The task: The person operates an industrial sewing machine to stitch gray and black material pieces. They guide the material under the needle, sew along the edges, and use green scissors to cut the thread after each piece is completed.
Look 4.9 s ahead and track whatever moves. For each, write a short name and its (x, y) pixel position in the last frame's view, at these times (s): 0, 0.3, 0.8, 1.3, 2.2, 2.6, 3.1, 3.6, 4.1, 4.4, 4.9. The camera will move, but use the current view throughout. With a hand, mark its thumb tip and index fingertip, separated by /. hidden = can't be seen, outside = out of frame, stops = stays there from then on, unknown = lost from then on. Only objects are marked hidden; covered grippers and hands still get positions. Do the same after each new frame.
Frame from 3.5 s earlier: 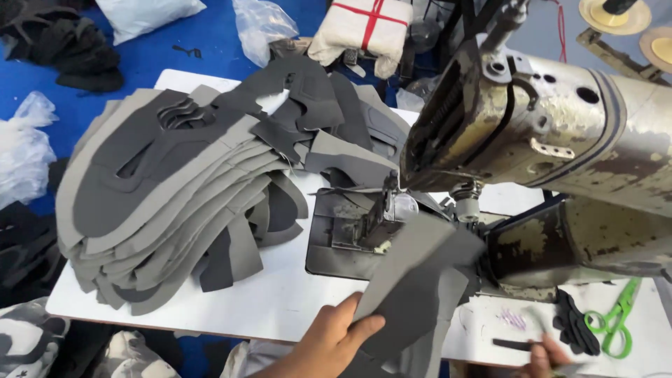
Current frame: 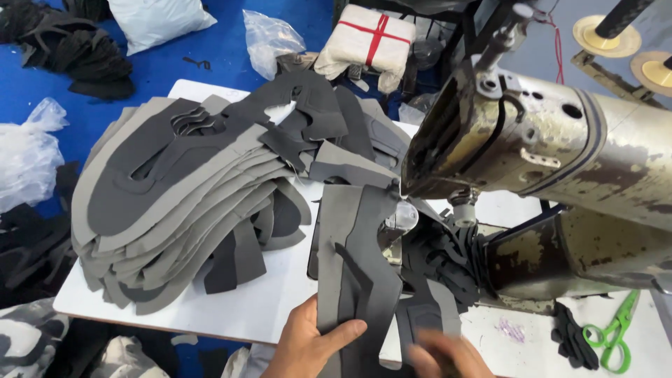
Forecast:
gray and black shoe upper: (373, 299) (361, 304) (361, 314) (360, 321) (396, 301) (400, 302) (402, 300) (400, 300) (396, 292) (393, 291) (369, 300)
green thread snips: hidden (400, 309) (412, 315) (407, 311) (475, 353) (471, 352) (471, 350) (470, 348) (492, 361) (498, 350) (427, 302)
black angled trim strip: (358, 281) (364, 286) (377, 301) (375, 303) (370, 275) (370, 277) (372, 279) (373, 279) (373, 274) (378, 280) (383, 303)
left hand: (359, 323)/(355, 293) (347, 327)/(349, 303) (350, 334)/(355, 321) (357, 344)/(354, 319) (355, 319)/(349, 296) (356, 320)/(350, 299) (358, 322)/(353, 299) (359, 323)/(354, 298) (357, 316)/(353, 295) (361, 326)/(358, 300) (364, 346)/(363, 314)

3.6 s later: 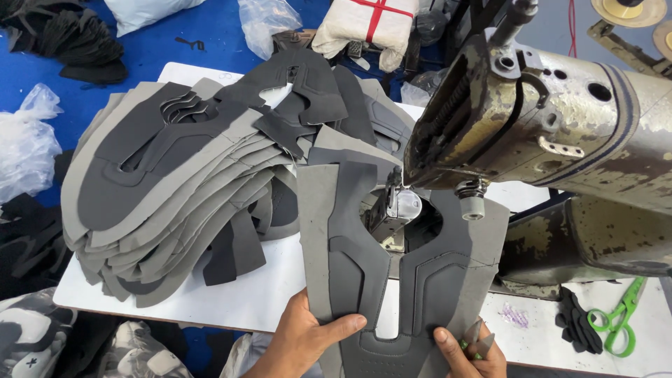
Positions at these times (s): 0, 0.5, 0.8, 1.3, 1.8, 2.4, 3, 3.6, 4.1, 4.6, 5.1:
gray and black shoe upper: (402, 294) (398, 288) (395, 287) (370, 296) (367, 291) (380, 296) (364, 277) (346, 241) (340, 223) (336, 221) (334, 223)
green thread snips: (475, 340) (497, 352) (503, 344) (430, 297) (428, 305) (439, 327) (427, 305) (402, 274) (388, 250) (406, 236) (416, 236)
black angled trim strip: (374, 274) (374, 269) (379, 276) (385, 299) (382, 294) (390, 310) (374, 302) (346, 263) (335, 236) (352, 232) (359, 235)
left hand: (360, 321)/(355, 295) (357, 315)/(354, 292) (363, 324)/(359, 296) (366, 343)/(365, 310) (366, 341)/(365, 309) (365, 307)/(367, 293) (390, 268)/(391, 263) (374, 229)/(376, 225) (367, 210)/(370, 208) (373, 201)/(376, 199) (368, 209)/(381, 184)
right hand: (442, 331)/(455, 304) (495, 323)/(473, 320) (468, 318)/(465, 305) (387, 294)/(390, 276) (381, 305)/(393, 269) (397, 315)/(409, 302) (389, 295)/(392, 284) (367, 263)/(368, 261) (359, 238)/(359, 249) (375, 225)/(375, 233) (384, 227)/(382, 239)

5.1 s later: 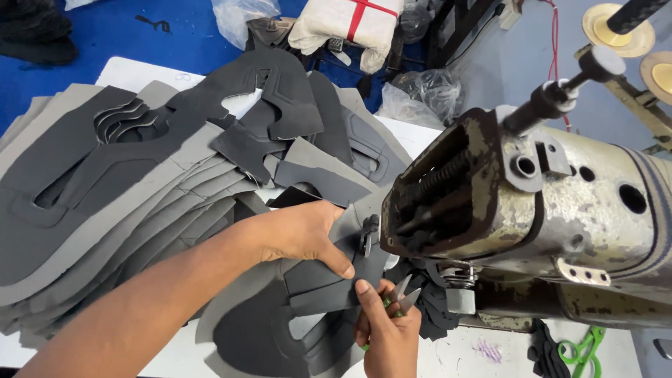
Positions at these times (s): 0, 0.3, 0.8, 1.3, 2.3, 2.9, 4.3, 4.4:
gray and black shoe upper: (304, 289) (319, 283) (340, 285) (378, 288) (369, 288) (369, 288) (377, 295) (376, 295)
gray and black shoe upper: (320, 178) (320, 178) (320, 178) (320, 178) (287, 181) (216, 160) (307, 142) (307, 142)
green thread snips: (399, 298) (400, 291) (433, 304) (505, 376) hidden (327, 262) (464, 374) (463, 375)
black angled trim strip: (334, 295) (341, 281) (358, 269) (369, 270) (370, 271) hidden (372, 268) (372, 267)
left hand: (346, 278)/(363, 237) (351, 264)/(362, 234) (357, 259)/(365, 226) (353, 266)/(345, 243) (307, 217)/(310, 194) (297, 213)/(271, 181) (362, 311)/(360, 288) (363, 312)/(361, 288)
right hand: (363, 285)/(360, 298) (371, 268)/(362, 284) (410, 282)/(407, 295) (457, 342)/(471, 321) unknown

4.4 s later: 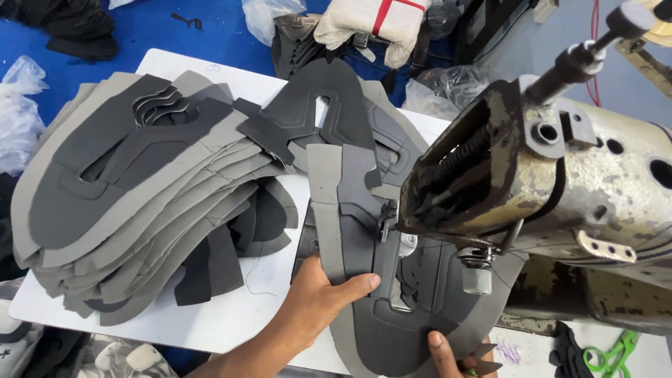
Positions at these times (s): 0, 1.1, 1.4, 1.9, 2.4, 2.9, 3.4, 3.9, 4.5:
gray and black shoe upper: (388, 273) (398, 262) (398, 256) (397, 255) (398, 244) (393, 226) (378, 248) (348, 255) (350, 249)
green thread snips: (476, 357) (485, 340) (477, 344) (471, 352) (475, 327) (476, 317) (501, 278) (440, 287) (433, 286)
black angled trim strip: (385, 247) (391, 226) (389, 215) (389, 214) (391, 197) (393, 184) hidden hidden hidden
left hand: (374, 281)/(373, 260) (382, 255)/(380, 234) (382, 253)/(377, 227) (378, 259)/(372, 228) (382, 245)/(371, 210) (379, 232)/(375, 200) (372, 214)/(365, 174) (360, 235)/(362, 225) (361, 230)/(367, 217)
right hand: (436, 336)/(466, 309) (438, 314)/(460, 292) (428, 320)/(453, 299) (421, 326)/(457, 299) (428, 305)/(450, 282) (430, 296)/(449, 288) (469, 269)/(482, 271) (404, 270)/(425, 243) (402, 268)/(424, 244)

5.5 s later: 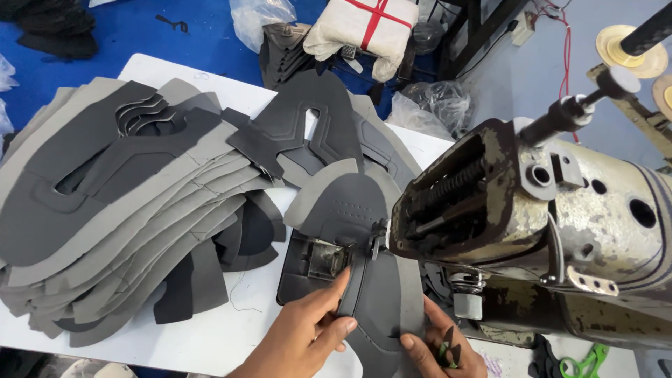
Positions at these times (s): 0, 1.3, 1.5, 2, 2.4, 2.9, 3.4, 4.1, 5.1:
gray and black shoe upper: (373, 268) (370, 254) (365, 257) (365, 257) (364, 238) (381, 222) (392, 194) (361, 233) (361, 233)
gray and black shoe upper: (100, 168) (100, 168) (100, 168) (100, 168) (100, 168) (100, 168) (100, 168) (100, 168) (18, 149)
green thread snips: (447, 351) (438, 310) (421, 321) (449, 296) (443, 278) (435, 301) (467, 327) hidden hidden
left hand: (352, 323)/(349, 268) (360, 257)/(371, 216) (360, 245)/(376, 218) (356, 281)/(353, 233) (359, 265)/(358, 215) (361, 239)/(384, 229) (352, 219)/(363, 168) (206, 184)/(222, 161) outside
right hand: (409, 332)/(429, 298) (401, 297)/(412, 270) (387, 305)/(405, 276) (422, 273)/(421, 269) (418, 268)/(411, 272) (409, 283)/(413, 271) (440, 315)/(444, 310) (438, 226)/(422, 209) (409, 273)/(409, 255)

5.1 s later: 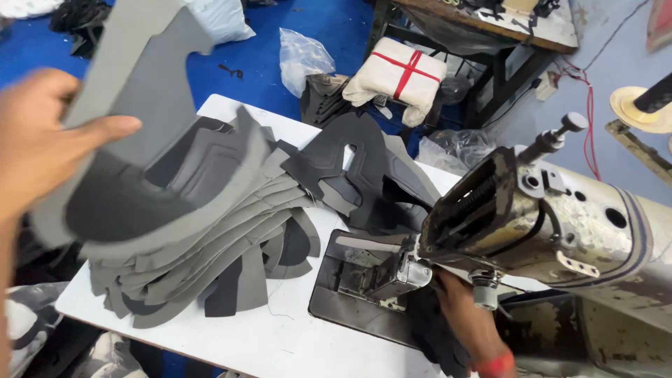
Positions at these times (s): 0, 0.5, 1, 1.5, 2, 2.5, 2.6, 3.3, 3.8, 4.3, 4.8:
gray and black shoe upper: (147, 147) (406, 344) (414, 350) (370, 350) (360, 361) (363, 351) (369, 350) (388, 342) (392, 343) (396, 343) (399, 346)
green thread snips: hidden (526, 345) outside outside (404, 376) outside outside outside outside outside outside
black angled trim strip: hidden hidden (475, 344) (395, 353) (367, 350) (348, 326) (355, 325) (357, 324) (361, 315) (365, 312) (367, 315)
left hand: (135, 128)/(102, 110) outside/(302, 334) (375, 364)/(377, 335) (343, 375)/(350, 359) outside/(347, 376) outside/(337, 359) outside/(342, 359) (343, 375)/(341, 343) (347, 368)/(343, 345) (353, 364)/(348, 343) (357, 369)/(352, 350)
right hand: (432, 283)/(433, 266) (517, 343)/(511, 332) outside outside (368, 373)/(372, 364) outside outside/(450, 377) outside/(458, 367) outside/(459, 365) outside/(457, 367) outside/(454, 370)

